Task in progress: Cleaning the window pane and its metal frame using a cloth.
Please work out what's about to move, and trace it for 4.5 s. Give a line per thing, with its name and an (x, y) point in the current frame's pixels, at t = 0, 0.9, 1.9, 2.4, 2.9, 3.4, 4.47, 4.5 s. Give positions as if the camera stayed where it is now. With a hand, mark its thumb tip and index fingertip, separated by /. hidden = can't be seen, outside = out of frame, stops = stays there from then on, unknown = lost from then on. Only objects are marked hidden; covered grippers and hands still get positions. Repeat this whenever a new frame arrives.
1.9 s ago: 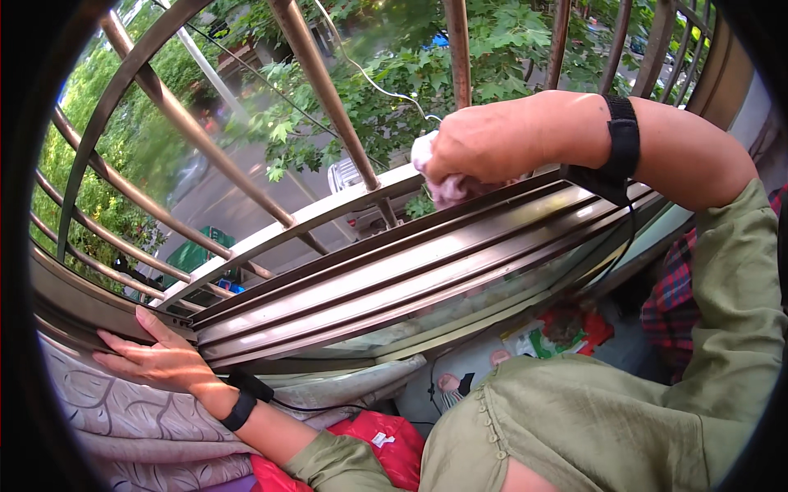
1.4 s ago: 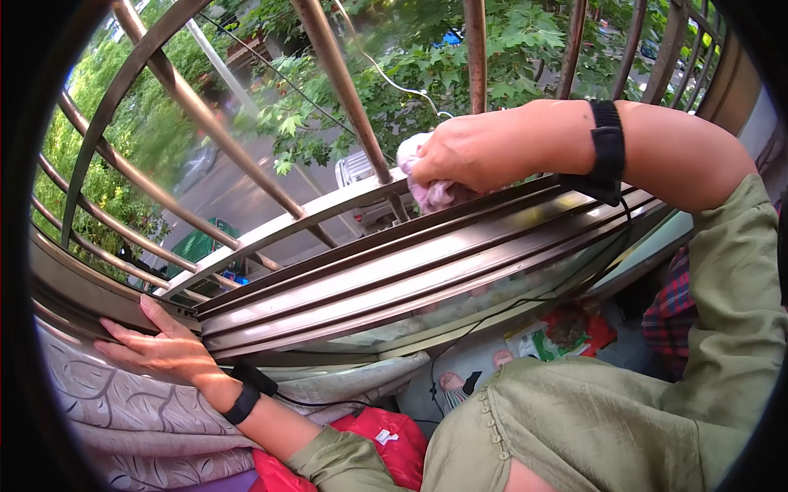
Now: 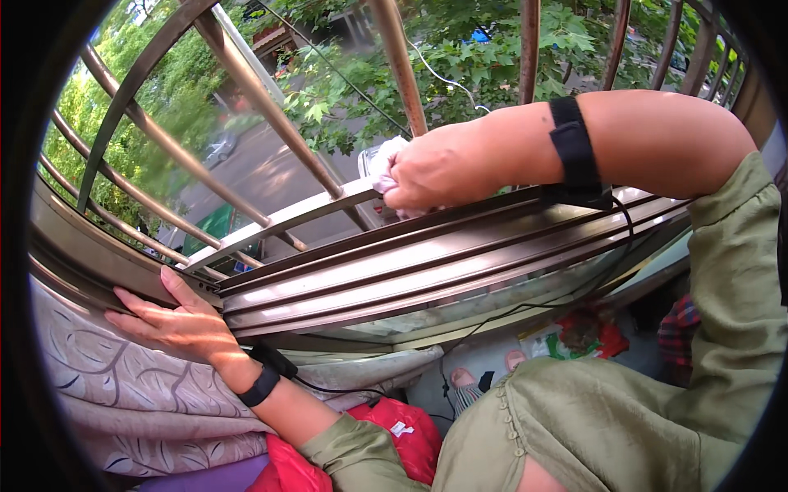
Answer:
pale pink cloth: (387, 166) (365, 208) (379, 211) (302, 246) (301, 235) hidden (270, 254) (269, 251)
right hand: (424, 205)/(420, 193) (331, 183)/(342, 174) (388, 209)/(390, 207) (255, 259)/(289, 239) (284, 219)/(282, 215) (320, 216)/(318, 207) (247, 249)/(241, 240) (245, 251)/(238, 241)

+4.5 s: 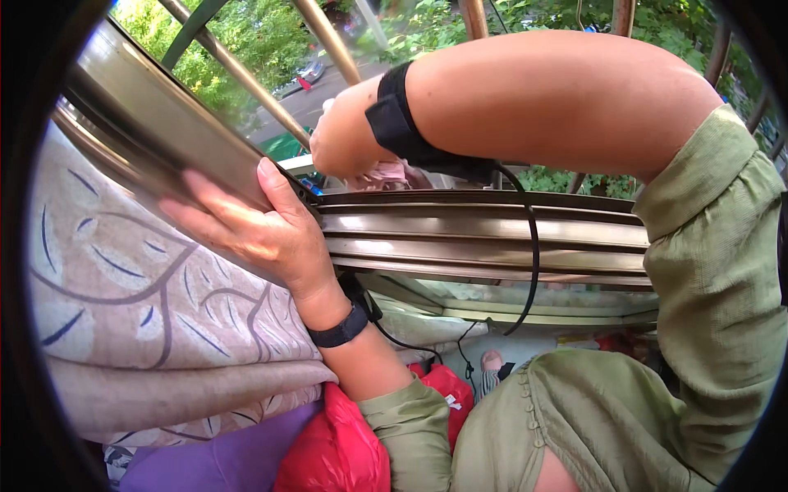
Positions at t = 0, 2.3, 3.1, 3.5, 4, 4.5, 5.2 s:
pale pink cloth: (384, 176) (321, 201) (332, 210) (314, 201) (340, 208) stops
left hand: (271, 155)/(189, 169) (268, 171)/(192, 183) unknown
right hand: (358, 168)/(347, 156) (263, 193)/(260, 190) (284, 193)/(284, 185) (292, 188)/(286, 179) (280, 190)/(277, 182) (275, 189)/(271, 184) (286, 198)/(286, 186)

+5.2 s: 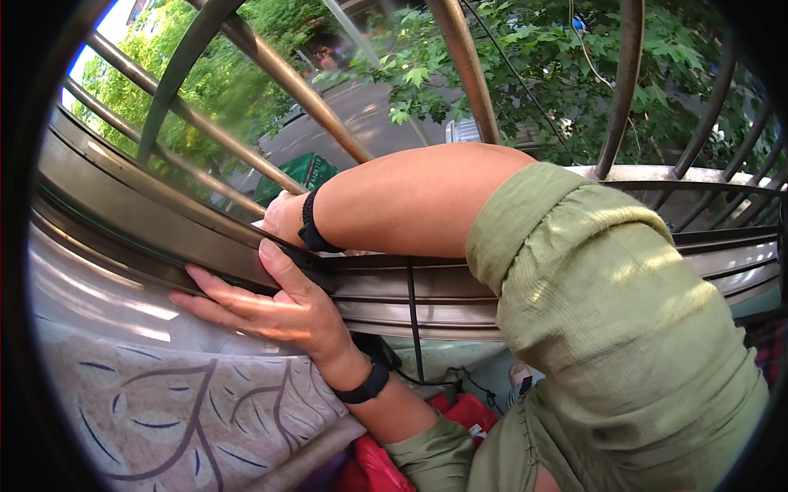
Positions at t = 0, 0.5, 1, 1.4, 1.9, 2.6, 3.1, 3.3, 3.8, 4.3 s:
pale pink cloth: (355, 252) (357, 248) (353, 243) (383, 244) hidden hidden hidden (428, 225) (424, 213) (441, 218)
right hand: (294, 247)/(293, 234) (311, 245)/(305, 235) (323, 243)/(317, 236) (348, 239)/(343, 235) (378, 237)/(365, 227) (502, 227)/(479, 215) (491, 225)/(484, 208) (413, 221)/(425, 217) (419, 200)/(400, 188) (420, 214)/(419, 204)

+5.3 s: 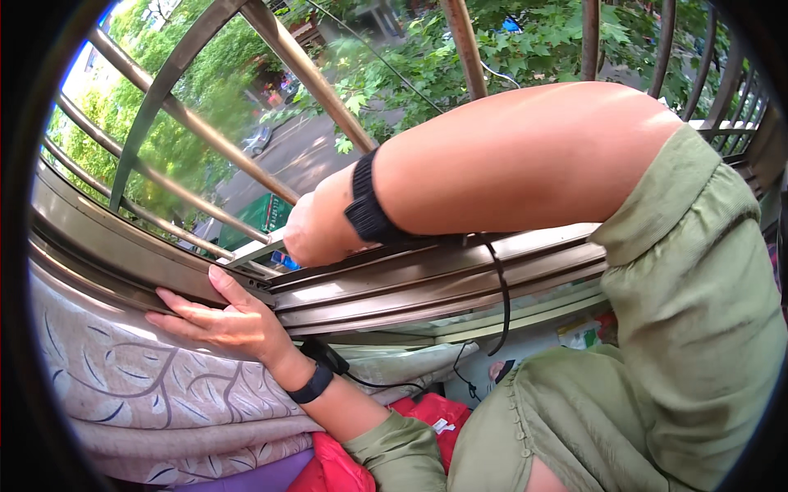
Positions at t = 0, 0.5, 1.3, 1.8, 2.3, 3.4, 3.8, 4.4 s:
pale pink cloth: (428, 216) (466, 209) (446, 201) (436, 208) (342, 193) (576, 174) (511, 187) (475, 191)
right hand: (344, 248)/(324, 245) (469, 199)/(479, 186) (469, 188)/(466, 181) (436, 187)/(425, 182) (384, 225)/(383, 211) (585, 151)/(584, 149) (530, 170)/(517, 162) (504, 190)/(503, 187)

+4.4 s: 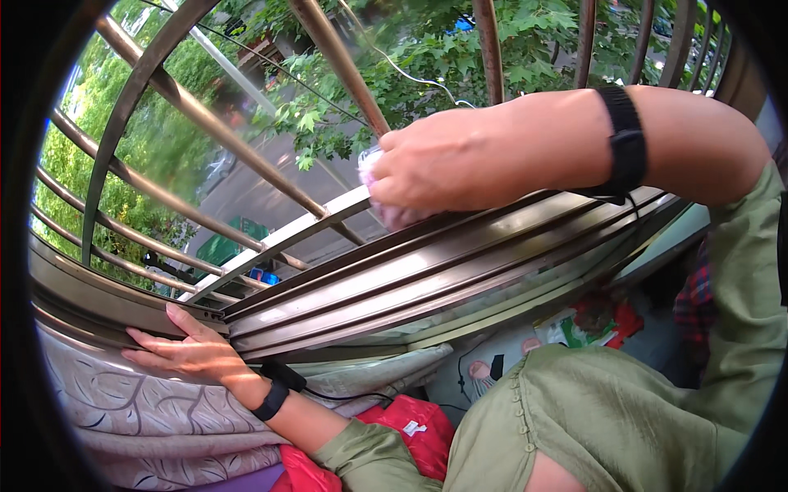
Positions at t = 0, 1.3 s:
pale pink cloth: (387, 207) (368, 225)
right hand: (416, 201)/(415, 197) (379, 224)/(383, 208)

